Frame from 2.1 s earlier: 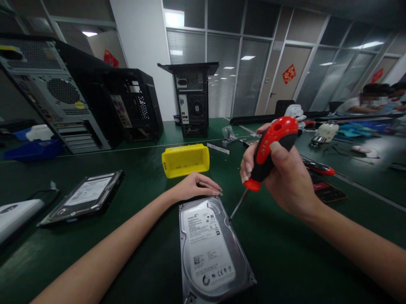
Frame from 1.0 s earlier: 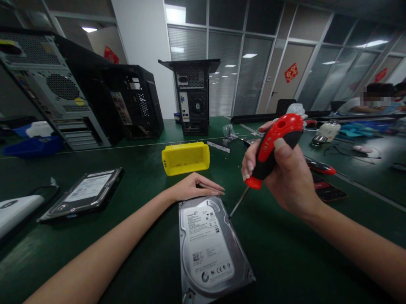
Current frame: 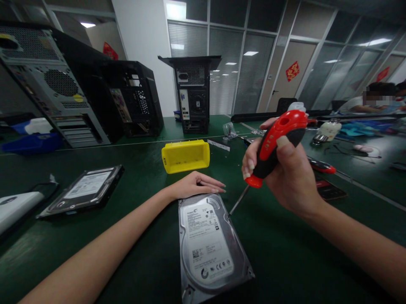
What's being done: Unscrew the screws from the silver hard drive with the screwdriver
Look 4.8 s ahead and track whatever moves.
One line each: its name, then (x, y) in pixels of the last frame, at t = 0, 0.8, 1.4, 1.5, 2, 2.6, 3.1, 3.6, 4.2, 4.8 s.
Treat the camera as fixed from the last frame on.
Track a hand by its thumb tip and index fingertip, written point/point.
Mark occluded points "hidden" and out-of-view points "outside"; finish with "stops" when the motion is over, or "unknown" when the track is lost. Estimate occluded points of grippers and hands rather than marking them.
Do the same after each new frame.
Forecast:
red and black screwdriver: (266, 160) (267, 161) (268, 162) (266, 161) (256, 155) (253, 149) (251, 150) (234, 141) (224, 139) (227, 140)
right hand: (278, 142)/(263, 131) (278, 144)/(265, 131) (265, 148)/(261, 156) (269, 148)/(261, 143) (251, 151)/(255, 135) (253, 143)/(260, 135) (249, 146)/(261, 134) (227, 141)/(235, 127) (219, 128)/(222, 118) (220, 124)/(226, 119)

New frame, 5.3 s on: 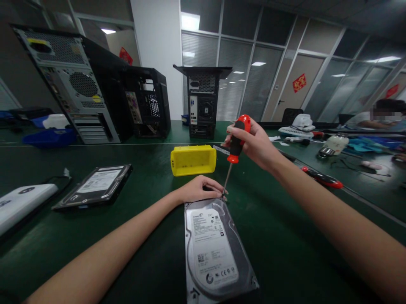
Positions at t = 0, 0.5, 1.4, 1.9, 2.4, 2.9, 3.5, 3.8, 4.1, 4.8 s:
red and black screwdriver: (236, 148) (230, 144) (232, 145) (222, 148) (222, 152) (224, 152) (232, 149) (227, 148) (231, 148) (227, 147)
right hand: (233, 130)/(236, 123) (227, 132)/(226, 118) (231, 120)/(224, 122) (221, 131)/(214, 120) (212, 145)/(211, 122) (211, 147)/(218, 125) (223, 126)/(231, 122) (229, 119)/(223, 119) (228, 120)/(230, 120) (234, 117)/(224, 117)

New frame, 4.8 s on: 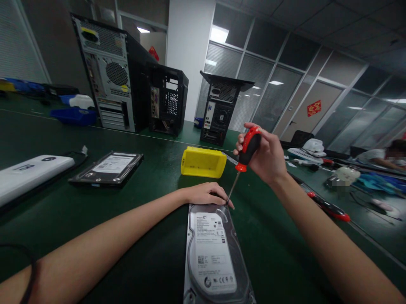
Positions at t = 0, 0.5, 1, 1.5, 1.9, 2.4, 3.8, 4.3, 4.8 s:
red and black screwdriver: (245, 156) (245, 157) (248, 158) (258, 154) (265, 172) (284, 203) (279, 195) stops
left hand: (228, 205)/(235, 209) (229, 205)/(231, 211) (228, 205)/(231, 210) (227, 204)/(232, 211) (226, 200)/(233, 206) (227, 192)/(233, 196) (227, 192)/(232, 196) (228, 195)/(232, 198) (228, 197)/(231, 199)
right hand: (259, 130)/(247, 128) (249, 135)/(249, 130) (252, 133)/(252, 131) (269, 125)/(266, 123) (251, 150)/(248, 151) (266, 181)/(266, 178) unknown

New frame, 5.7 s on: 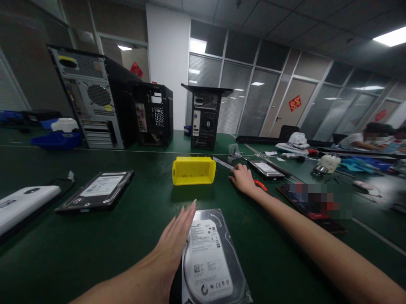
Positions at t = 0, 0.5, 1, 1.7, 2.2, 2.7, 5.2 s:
silver hard drive: (209, 255) (211, 252) (221, 235) (220, 232) (222, 234) (220, 224) (223, 220)
left hand: outside/(190, 202) outside/(194, 207) (230, 297)/(209, 198) (215, 250)/(212, 205) (216, 268)/(213, 205) (224, 265)/(212, 202) (225, 253)/(218, 258)
right hand: (230, 176)/(232, 170) (230, 177)/(232, 170) (229, 177)/(231, 172) (235, 218)/(231, 222) (233, 222)/(234, 229) (238, 225)/(240, 229) (253, 222)/(243, 221)

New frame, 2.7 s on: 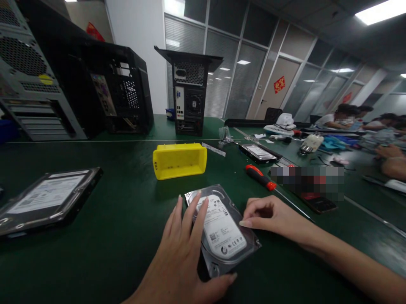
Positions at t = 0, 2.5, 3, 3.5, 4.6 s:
left hand: (228, 277)/(207, 201) (230, 267)/(220, 275) (231, 268)/(222, 283) (229, 263)/(220, 278) unknown
right hand: (241, 225)/(242, 227) (256, 217)/(243, 216) (264, 240)/(258, 242) (268, 246)/(264, 244) (256, 234)/(244, 232)

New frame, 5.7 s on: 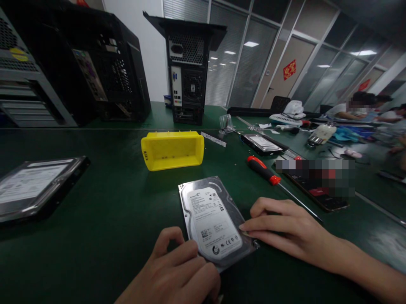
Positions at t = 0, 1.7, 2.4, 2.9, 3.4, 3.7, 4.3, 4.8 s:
right hand: (256, 235)/(240, 231) (266, 238)/(252, 235) (272, 256)/(262, 244) (265, 253)/(262, 248) (270, 243)/(261, 246) (272, 251)/(260, 255) (269, 215)/(256, 207) unknown

